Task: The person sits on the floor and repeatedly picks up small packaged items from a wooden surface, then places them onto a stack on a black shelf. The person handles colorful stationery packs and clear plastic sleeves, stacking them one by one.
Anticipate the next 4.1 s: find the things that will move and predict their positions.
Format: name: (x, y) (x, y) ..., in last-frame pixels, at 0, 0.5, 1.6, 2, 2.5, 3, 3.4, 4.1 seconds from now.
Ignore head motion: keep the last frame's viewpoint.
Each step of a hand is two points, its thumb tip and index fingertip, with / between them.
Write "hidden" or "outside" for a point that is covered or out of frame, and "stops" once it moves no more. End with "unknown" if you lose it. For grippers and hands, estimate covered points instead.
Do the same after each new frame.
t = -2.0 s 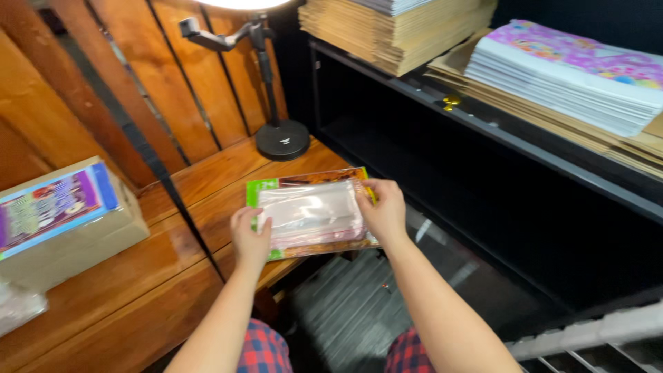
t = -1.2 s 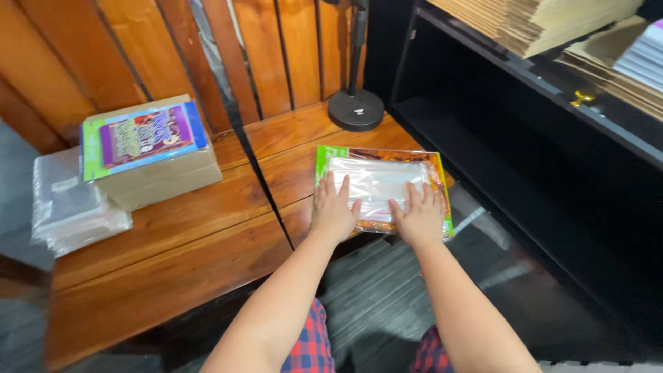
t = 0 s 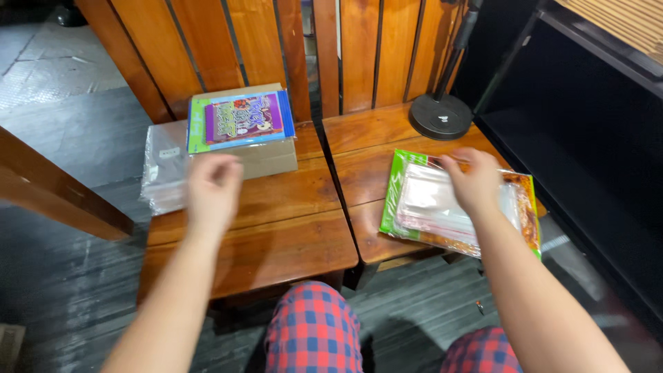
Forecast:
blue and green pack of treat bags: (240, 120) (235, 119) (366, 154) (463, 184) (466, 194) (468, 196) (464, 197) (464, 202)
purple trick-or-treat bag: (243, 117) (239, 117) (371, 153) (471, 183) (472, 194) (474, 196) (469, 197) (471, 202)
left hand: (235, 165)/(235, 160) (201, 149)/(195, 145) (315, 175)/(308, 166) (405, 192)/(399, 184) (411, 202)/(404, 194) (417, 202)/(407, 194) (415, 201)/(402, 193) (412, 212)/(400, 199)
right hand: (441, 157)/(452, 153) (291, 134)/(298, 125) (415, 179)/(422, 171) (511, 216)/(518, 210) (512, 229)/(517, 220) (510, 235)/(517, 220) (500, 238)/(505, 224) (508, 242)/(510, 227)

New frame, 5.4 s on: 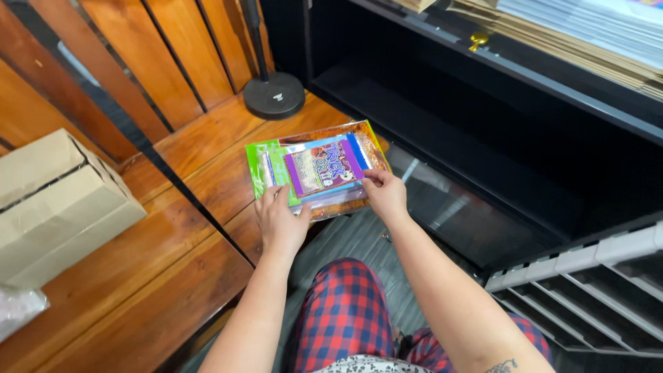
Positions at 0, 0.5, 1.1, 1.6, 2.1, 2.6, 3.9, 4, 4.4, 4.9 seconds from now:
purple trick-or-treat bag: (323, 167) (326, 167) (325, 169) (325, 168) (327, 165) (327, 160) outside outside outside outside
left hand: (308, 208)/(289, 187) (309, 199)/(295, 188) (298, 194)/(283, 181) (301, 190)/(285, 179) (297, 186)/(289, 179) (297, 180)/(291, 170) outside outside outside outside
right hand: (362, 181)/(364, 174) (365, 174)/(366, 172) (359, 176)/(363, 171) (356, 174)/(364, 169) (362, 175)/(365, 169) (361, 172)/(365, 168) outside outside outside outside

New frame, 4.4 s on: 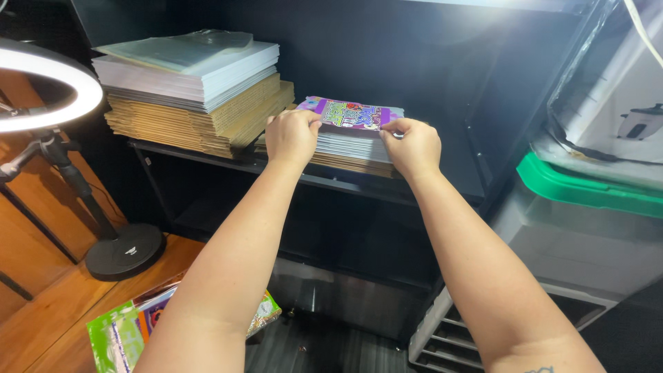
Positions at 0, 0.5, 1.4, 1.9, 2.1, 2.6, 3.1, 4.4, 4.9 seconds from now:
purple trick-or-treat bag: (352, 115) (347, 125) (349, 131) stops
purple treat bag with orange edges: hidden hidden hidden (190, 315) (190, 315) (188, 314) (187, 315) (183, 311) (216, 259)
left hand: (318, 123)/(319, 120) (314, 130)/(317, 129) (250, 246)/(248, 232) (149, 358)/(138, 349) (152, 362)/(137, 351) (160, 360)/(152, 352) (156, 361)/(148, 350) (155, 352)/(149, 341) (185, 296)/(183, 287)
right hand: (384, 132)/(383, 127) (382, 140)/(377, 134) (349, 194)/(347, 188) (259, 295)/(256, 288) (240, 315)/(239, 302) (231, 319)/(234, 306) (233, 315)/(230, 307) (230, 310)/(224, 304) (265, 263)/(259, 258)

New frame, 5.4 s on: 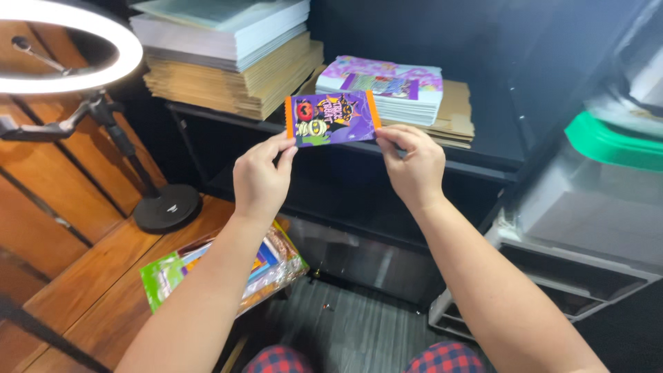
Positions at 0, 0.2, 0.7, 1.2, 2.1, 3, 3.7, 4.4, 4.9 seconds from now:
purple treat bag with orange edges: (333, 118) (362, 90) (378, 70) (379, 81) (383, 94) stops
left hand: (295, 148)/(295, 140) (321, 116)/(321, 110) (338, 83)/(341, 75) (339, 92)/(344, 87) (325, 119)/(320, 100) (197, 305)/(188, 296) (209, 303)/(196, 291) stops
right hand: (378, 138)/(376, 132) (407, 113)/(403, 105) (415, 92)/(413, 84) (415, 99)/(411, 91) (427, 97)/(431, 83) (288, 260)/(286, 248) (265, 270)/(269, 256) (261, 268)/(269, 263) (260, 265)/(265, 258)

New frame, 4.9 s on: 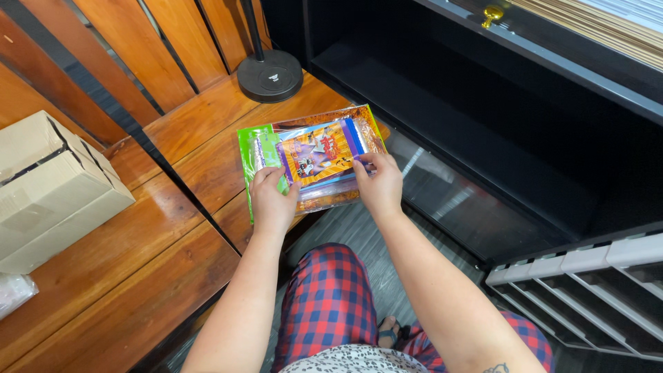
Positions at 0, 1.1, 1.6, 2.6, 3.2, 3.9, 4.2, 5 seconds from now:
orange treat bag with purple edges: (318, 153) (317, 148) (387, 104) outside outside outside stops
left hand: (296, 183)/(283, 168) (287, 177)/(276, 157) (342, 143)/(333, 115) outside outside outside (365, 76)/(339, 31) (297, 167)/(292, 154)
right hand: (354, 164)/(361, 159) (351, 164)/(355, 152) (416, 137)/(417, 121) outside outside outside outside (331, 157)/(337, 141)

